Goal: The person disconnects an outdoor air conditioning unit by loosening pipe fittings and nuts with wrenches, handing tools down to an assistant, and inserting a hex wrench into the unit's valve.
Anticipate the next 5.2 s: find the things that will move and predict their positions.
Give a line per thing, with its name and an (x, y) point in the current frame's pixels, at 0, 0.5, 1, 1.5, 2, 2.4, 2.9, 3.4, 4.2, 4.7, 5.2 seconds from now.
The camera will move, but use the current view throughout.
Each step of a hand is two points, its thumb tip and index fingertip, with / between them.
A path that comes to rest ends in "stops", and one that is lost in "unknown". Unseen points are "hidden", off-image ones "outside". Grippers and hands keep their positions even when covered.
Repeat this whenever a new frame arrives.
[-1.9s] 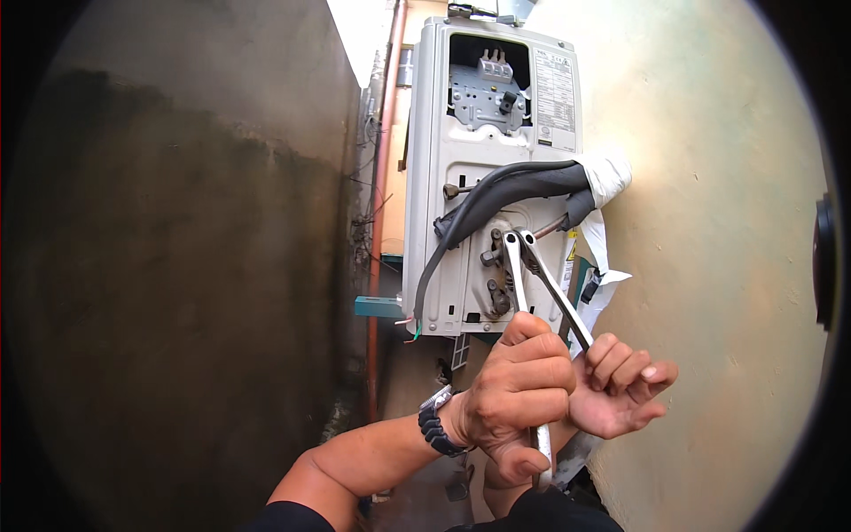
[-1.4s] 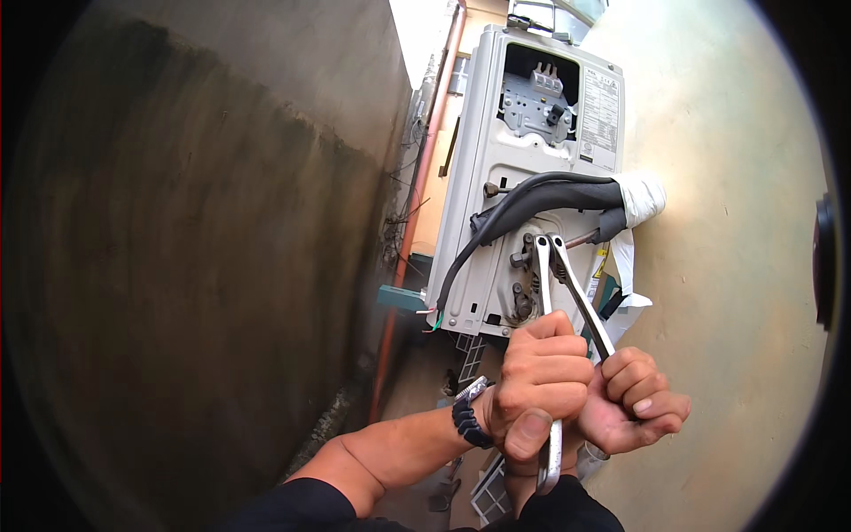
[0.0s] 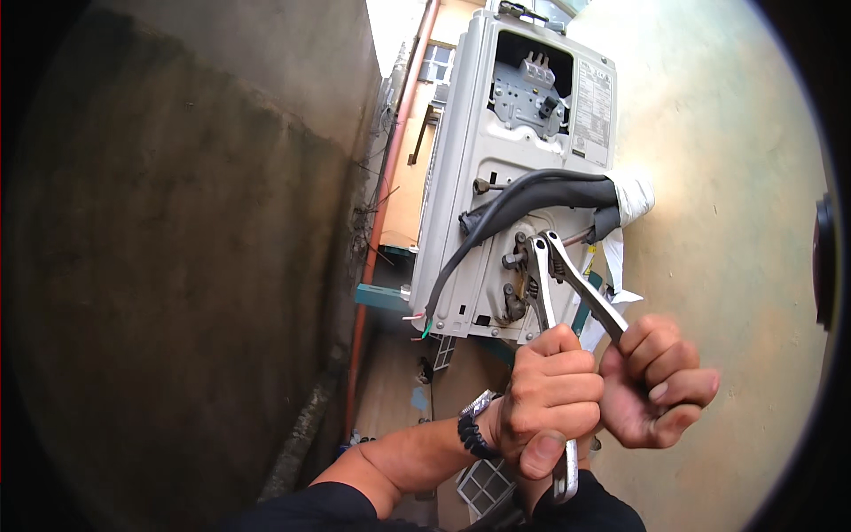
large silver adjustable wrench: (549, 332) (543, 331) (545, 337) (543, 332) (546, 337) (545, 338) (544, 333) (543, 332) (539, 328) (559, 339) (568, 333)
silver adjustable wrench: (596, 303) (594, 298) (598, 292) (593, 292) (595, 288) (595, 284) (589, 309) (580, 285) (583, 287) (595, 316) (605, 451)
left hand: (571, 442)/(559, 421) (571, 447)/(556, 423) (569, 441)/(556, 422) (570, 447)/(559, 426) (570, 448)/(556, 431) (568, 452)/(558, 430) (567, 449)/(556, 430) (566, 447)/(555, 430) (563, 445)/(552, 427) (571, 472)/(579, 421) (636, 432)/(594, 409)
right hand: (707, 408)/(658, 394) (728, 366)/(673, 380) (731, 340)/(679, 369) (731, 366)/(671, 383) (738, 340)/(679, 374) (732, 347)/(677, 375) (661, 434)/(637, 403) (699, 334)/(634, 340) (665, 339)/(619, 346) (646, 381)/(623, 323) (657, 506)/(641, 464)

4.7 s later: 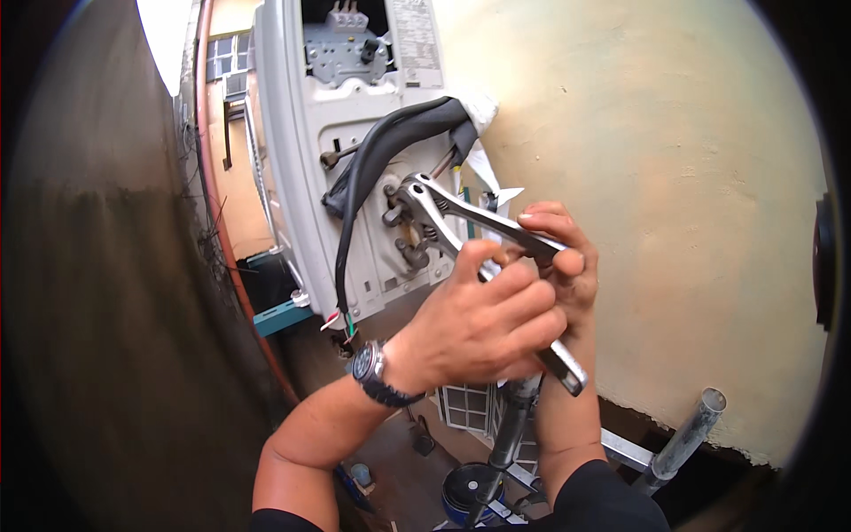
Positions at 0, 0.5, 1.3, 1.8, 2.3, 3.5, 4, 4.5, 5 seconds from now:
large silver adjustable wrench: (476, 263) (480, 255) (487, 512) (359, 452) (64, 365) (106, 348) (103, 320) (136, 97) (248, 41)
silver adjustable wrench: (499, 226) (570, 327) (515, 497) (430, 410) hidden (243, 26) (249, 23) (228, 36) (228, 36)
left hand: (561, 362)/(540, 321) (596, 304)/(550, 306) (501, 508)/(509, 501) (402, 452)/(415, 430) (60, 340)/(82, 315) (146, 338)/(144, 331) (105, 280)/(108, 280) (106, 100)/(115, 98) (220, 35)/(226, 36)
right hand: (581, 260)/(524, 220) (646, 344)/(607, 321) (510, 488)/(507, 489) (391, 431)/(397, 421) (188, 15)/(185, 6) (244, 33)/(249, 28) (253, 28)/(253, 20) (250, 41)/(262, 31) (259, 43)/(257, 40)

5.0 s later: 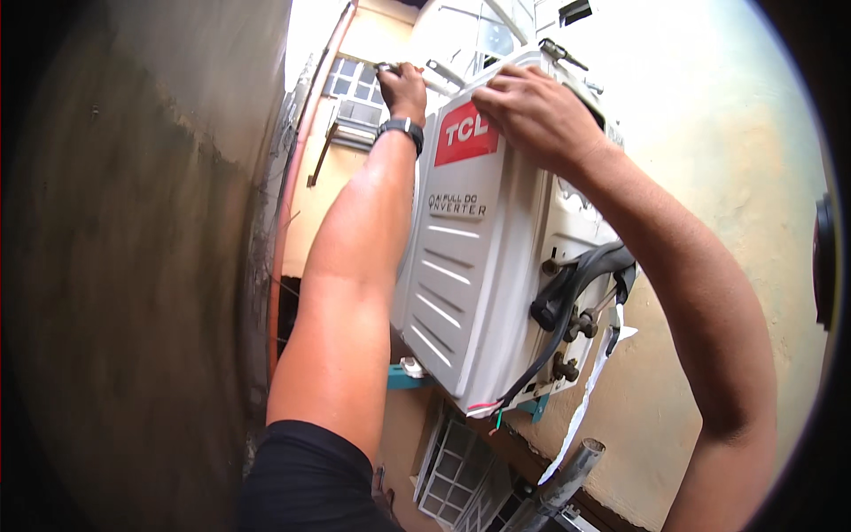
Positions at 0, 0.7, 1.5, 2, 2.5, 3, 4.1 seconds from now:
copper pipe with black foam insulation: (580, 277) (580, 277) (580, 277) (569, 255) (614, 294) (610, 325) (588, 323)
gray power cable with colored wire ends: (565, 313) (565, 313) (565, 313) (535, 301) (602, 346) (595, 348) (587, 336)
left hand: (404, 61)/(407, 66) (413, 94)/(398, 97) (345, 468)/(346, 463) (563, 293)/(573, 243) (623, 321)/(589, 319) (616, 332)/(594, 327) (577, 438)/(557, 393)
right hand: (487, 104)/(481, 98) (475, 111)/(474, 107) (653, 161)/(650, 159) (602, 281)/(614, 273) (620, 288)/(611, 279) (632, 279)/(614, 275) (598, 296)/(610, 287)

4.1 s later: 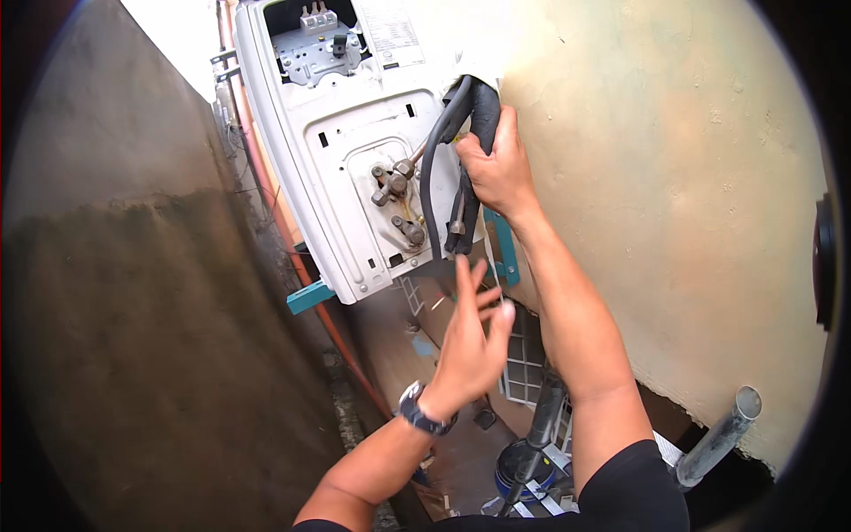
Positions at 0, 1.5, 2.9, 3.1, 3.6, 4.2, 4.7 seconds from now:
copper pipe with black foam insulation: (475, 166) (474, 155) (480, 161) (479, 162) (472, 162) (459, 145) (451, 152)
left hand: (504, 300)/(464, 253) (467, 212)/(489, 218) (466, 242)/(461, 234) (468, 232)/(465, 222) (460, 232)/(469, 225) (477, 248)/(461, 200) (483, 271)/(474, 214)
right hand: (464, 134)/(485, 118) (475, 192)/(476, 179) (477, 206)/(476, 198) (479, 205)/(476, 197) (478, 204)/(476, 193) (476, 182)/(470, 175) (473, 179)/(468, 173)

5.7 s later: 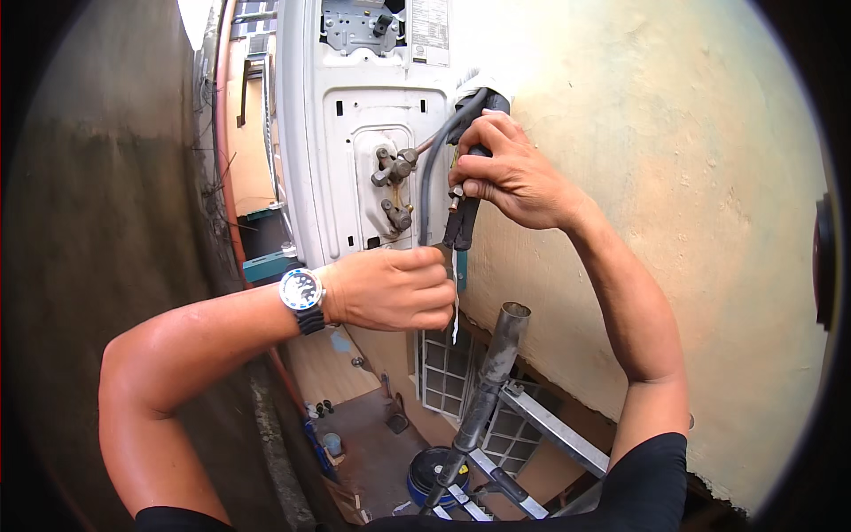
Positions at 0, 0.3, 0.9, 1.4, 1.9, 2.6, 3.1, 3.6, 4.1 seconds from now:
gray power cable with colored wire ends: (425, 199) (361, 176) (360, 171) (361, 177) (358, 170) (366, 161) (360, 176) (361, 172) (384, 178)
left hand: (428, 302)/(428, 299) (430, 256)/(423, 253) (430, 235)/(426, 233) (423, 257)/(426, 251) (431, 238)/(425, 238) (443, 249)/(432, 252) (425, 252)/(416, 254) (430, 242)/(419, 251) (440, 266)/(436, 262)

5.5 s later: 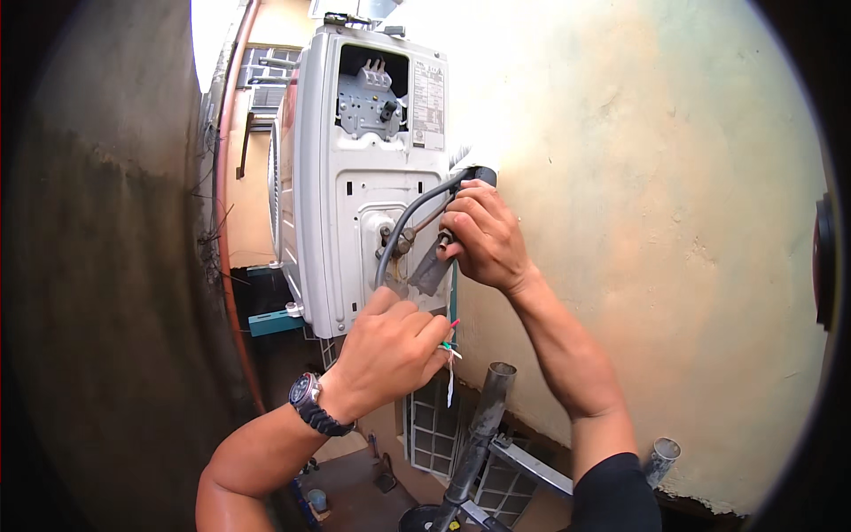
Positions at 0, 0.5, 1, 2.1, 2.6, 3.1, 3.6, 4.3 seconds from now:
copper pipe with black foam insulation: (455, 237) (455, 221) (456, 224) (470, 253) (462, 252) (453, 252) (442, 251) (442, 258)
left hand: (435, 349)/(437, 334) (453, 345)/(450, 328) (454, 342)/(454, 325) (419, 362)/(418, 352) (406, 369)/(398, 368) (398, 365)/(392, 367) (395, 375)/(427, 355) (474, 195)/(451, 163)
right hand: (428, 254)/(443, 229) (465, 208)/(465, 205) (459, 214)/(462, 207) (447, 293)/(459, 273) (442, 288)/(452, 276) (428, 281)/(437, 269) (413, 279)/(428, 262) (413, 281)/(429, 265)

